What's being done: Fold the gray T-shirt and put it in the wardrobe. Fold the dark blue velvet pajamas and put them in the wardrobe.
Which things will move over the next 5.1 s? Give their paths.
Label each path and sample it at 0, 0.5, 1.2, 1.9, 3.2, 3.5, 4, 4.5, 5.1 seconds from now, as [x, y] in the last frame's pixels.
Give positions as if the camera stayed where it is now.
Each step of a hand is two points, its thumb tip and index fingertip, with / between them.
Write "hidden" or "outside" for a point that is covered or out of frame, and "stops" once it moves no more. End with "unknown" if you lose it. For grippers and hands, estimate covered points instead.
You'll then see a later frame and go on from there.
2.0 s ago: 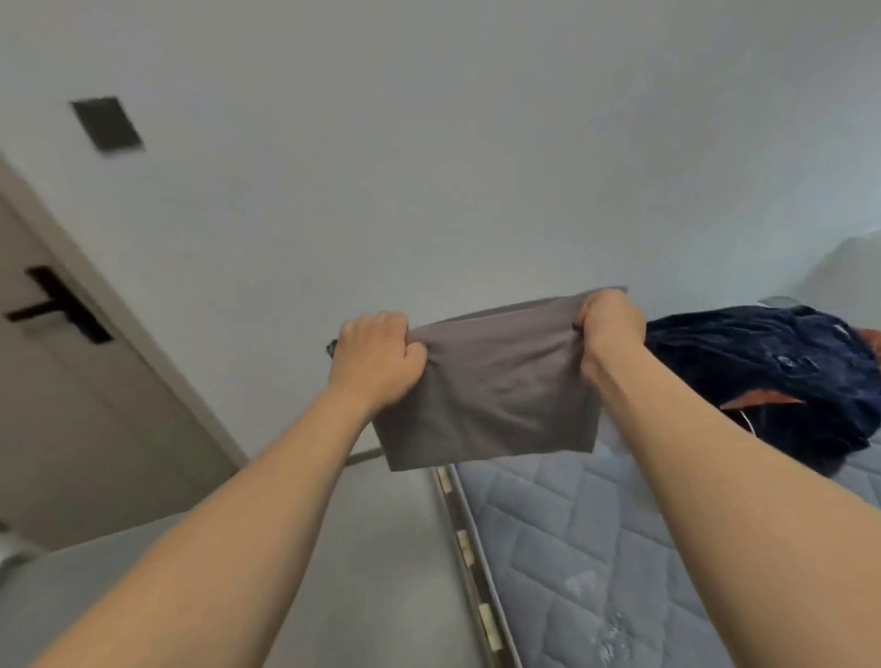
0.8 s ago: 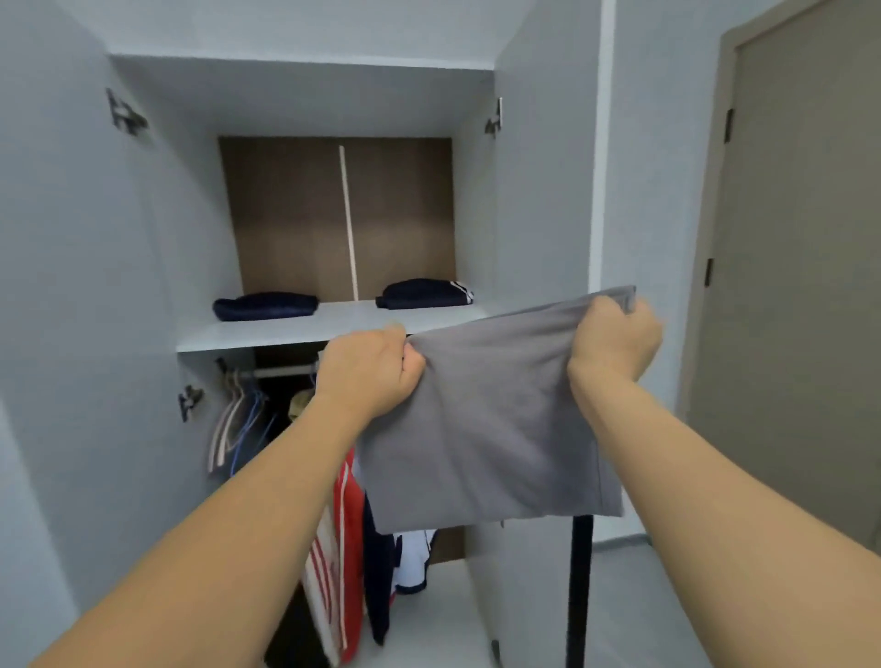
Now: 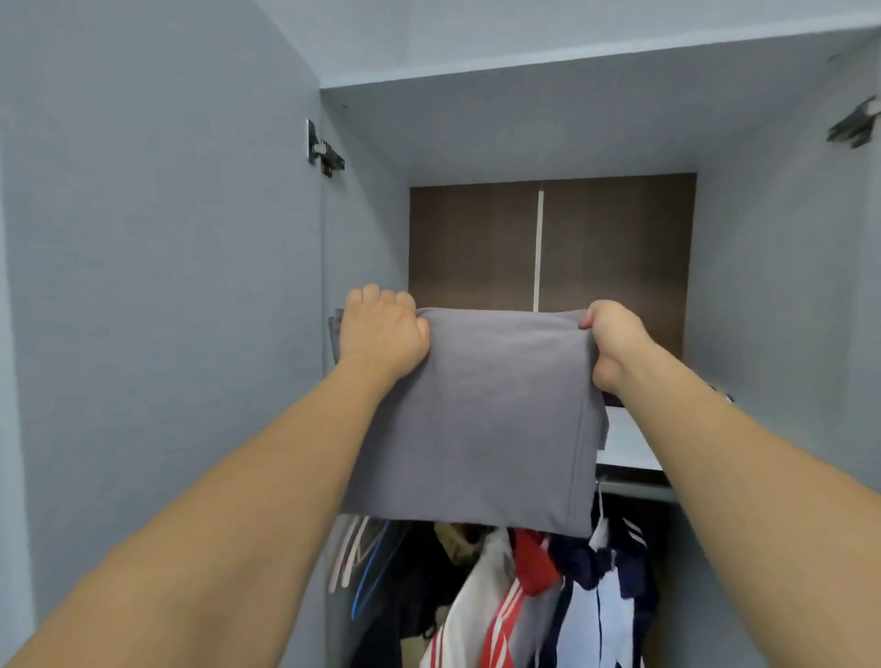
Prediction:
folded gray T-shirt: [479, 416] [448, 361] [434, 414] [428, 416] [408, 402] [408, 402] [408, 402] hidden hidden
left hand: [414, 315]/[395, 316] [409, 283]/[394, 282] [409, 394]/[402, 391] [409, 388]/[407, 380] [461, 394]/[451, 378] [501, 393]/[498, 369] [681, 442]/[680, 377] unknown
right hand: [584, 333]/[577, 326] [516, 315]/[512, 311] [455, 401]/[474, 396] [449, 398]/[457, 388] [538, 419]/[553, 394] [569, 438]/[590, 404] [831, 567]/outside unknown

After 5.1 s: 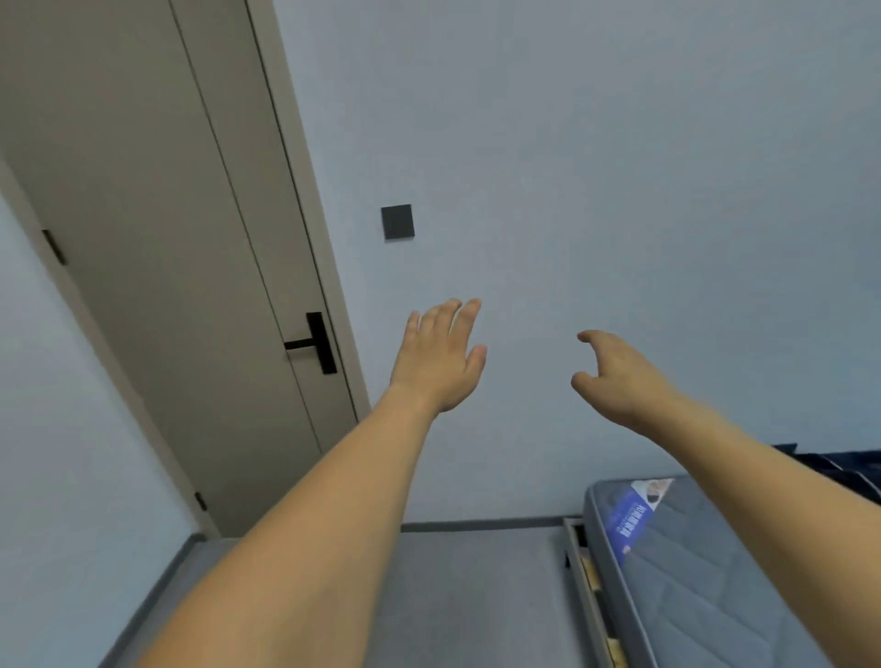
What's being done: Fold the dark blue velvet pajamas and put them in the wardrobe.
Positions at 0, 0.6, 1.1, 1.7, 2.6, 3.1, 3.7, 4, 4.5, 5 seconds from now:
dark blue velvet pajama top: [843, 468] [843, 468] [843, 468] [843, 468] outside outside outside outside outside outside
left hand: [480, 342]/[472, 298] [777, 375]/[787, 340] [815, 481]/[835, 462] [850, 532]/[855, 510] [862, 513]/[861, 515] outside outside outside outside [818, 612]/[815, 608]
right hand: [578, 372]/[583, 331] outside outside outside outside outside outside outside outside outside

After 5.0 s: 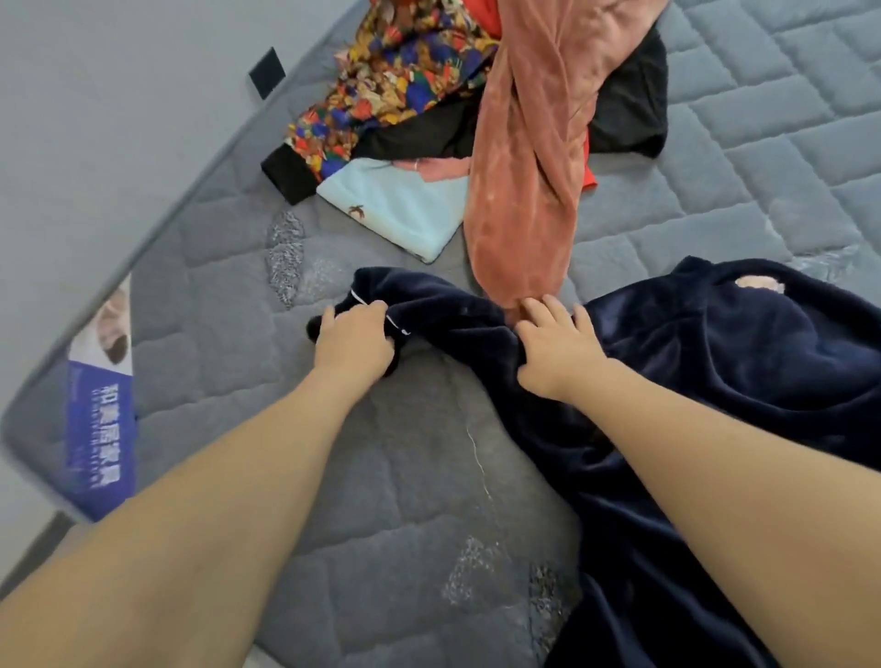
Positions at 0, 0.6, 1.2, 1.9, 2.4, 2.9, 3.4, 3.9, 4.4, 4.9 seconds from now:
dark blue velvet pajama top: [702, 482] [685, 485] [709, 483] [670, 520] [678, 515] [677, 535] [741, 603] [735, 552] [667, 526] [720, 503]
left hand: [382, 330]/[377, 326] [341, 423]/[338, 384] [414, 328]/[406, 296] [704, 357]/[709, 271] [687, 350]/[709, 269] outside outside outside outside outside
right hand: [526, 365]/[517, 328] [470, 340]/[480, 342] [611, 310]/[607, 281] outside outside outside outside outside outside outside

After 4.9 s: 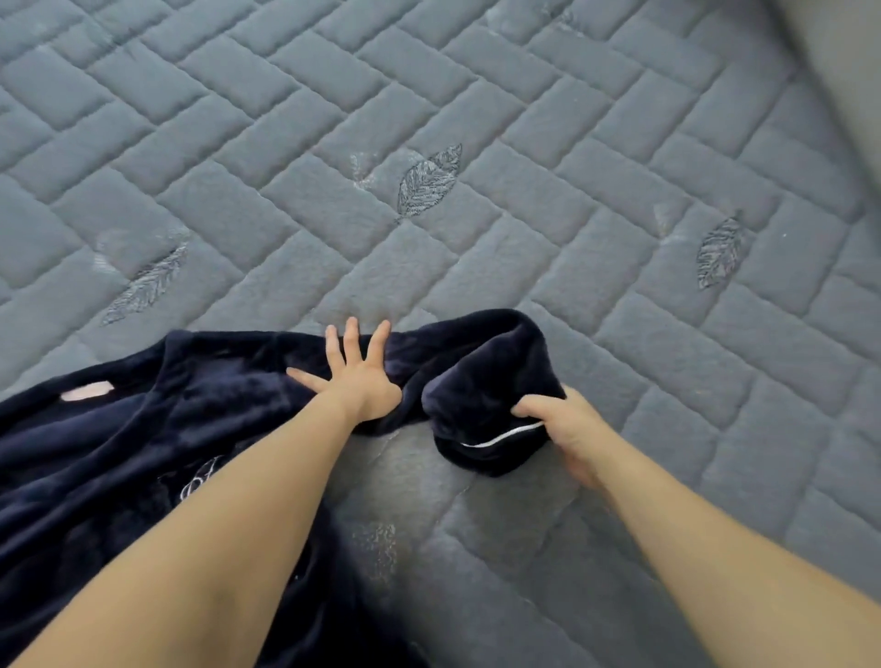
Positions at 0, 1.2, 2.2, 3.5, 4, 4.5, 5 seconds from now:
dark blue velvet pajama top: [151, 551] [154, 517] [116, 660] outside outside outside outside
left hand: [376, 390]/[386, 323] [442, 379]/[388, 320] [220, 662]/[206, 587] outside outside outside outside
right hand: [507, 410]/[505, 401] [491, 392]/[512, 346] outside outside outside [128, 662]/[146, 588] [162, 421]/[181, 426]

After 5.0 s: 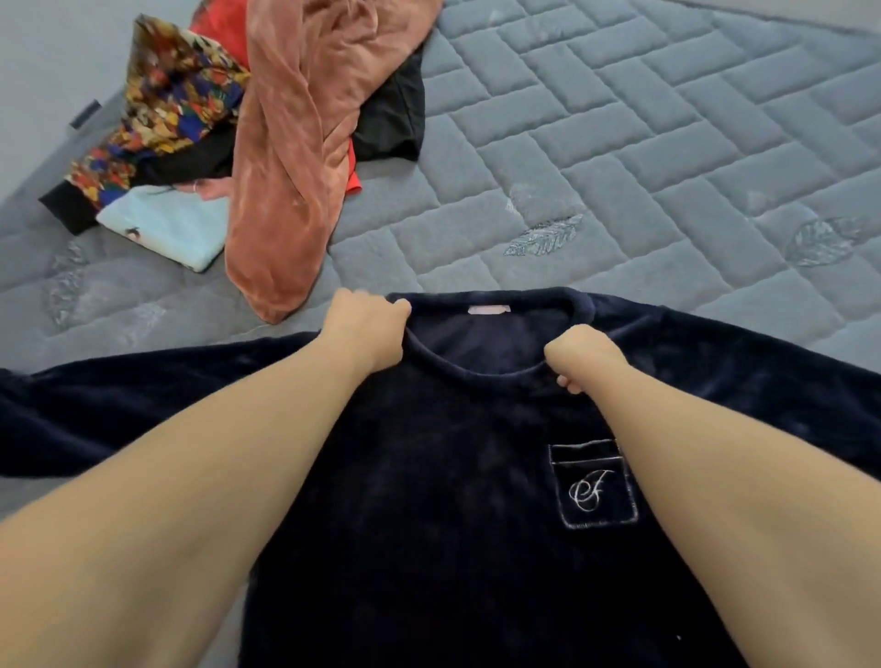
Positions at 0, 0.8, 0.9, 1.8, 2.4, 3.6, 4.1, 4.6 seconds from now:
dark blue velvet pajama top: [461, 530] [473, 441] [469, 434] [475, 521] [478, 512] [403, 529] [267, 484] [321, 484]
left hand: [391, 324]/[397, 311] [400, 266]/[390, 295] [400, 263]/[388, 293] [389, 382]/[374, 361] [438, 372]/[382, 346] [157, 411]/[140, 395] outside outside
right hand: [556, 353]/[555, 364] [550, 292]/[569, 279] [551, 287]/[567, 283] [602, 389]/[597, 362] [524, 371]/[547, 342] [321, 386]/[341, 343] [118, 378]/[109, 335] [183, 333]/[189, 336]

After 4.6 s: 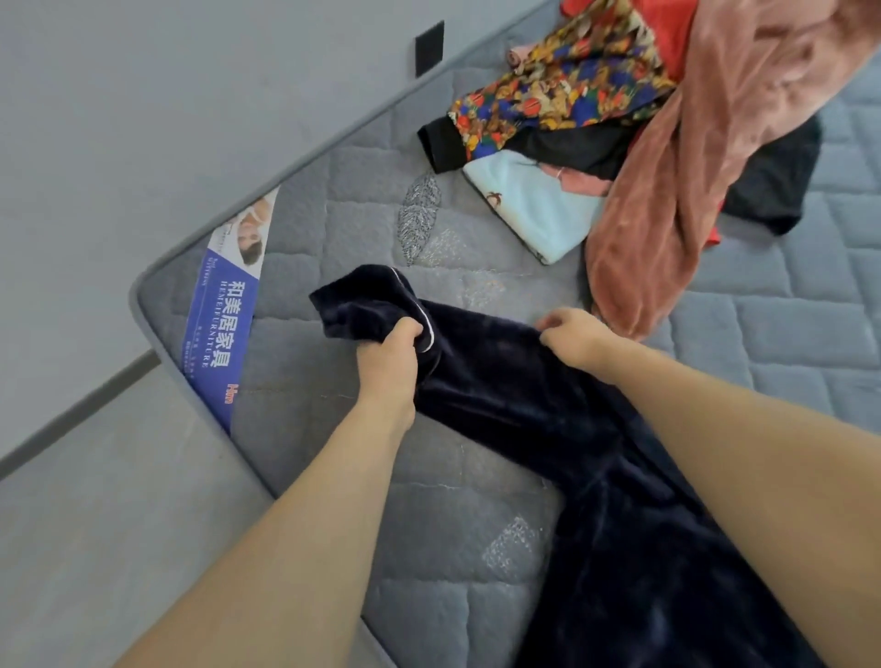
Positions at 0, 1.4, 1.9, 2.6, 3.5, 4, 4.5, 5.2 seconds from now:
dark blue velvet pajama top: [661, 551] [753, 645] [782, 631] outside outside [786, 656] outside outside
left hand: [419, 326]/[414, 323] outside outside outside [711, 449]/[679, 434] [772, 518]/[759, 449] [771, 536]/[783, 472] outside
right hand: [548, 334]/[539, 332] outside outside outside outside outside outside outside

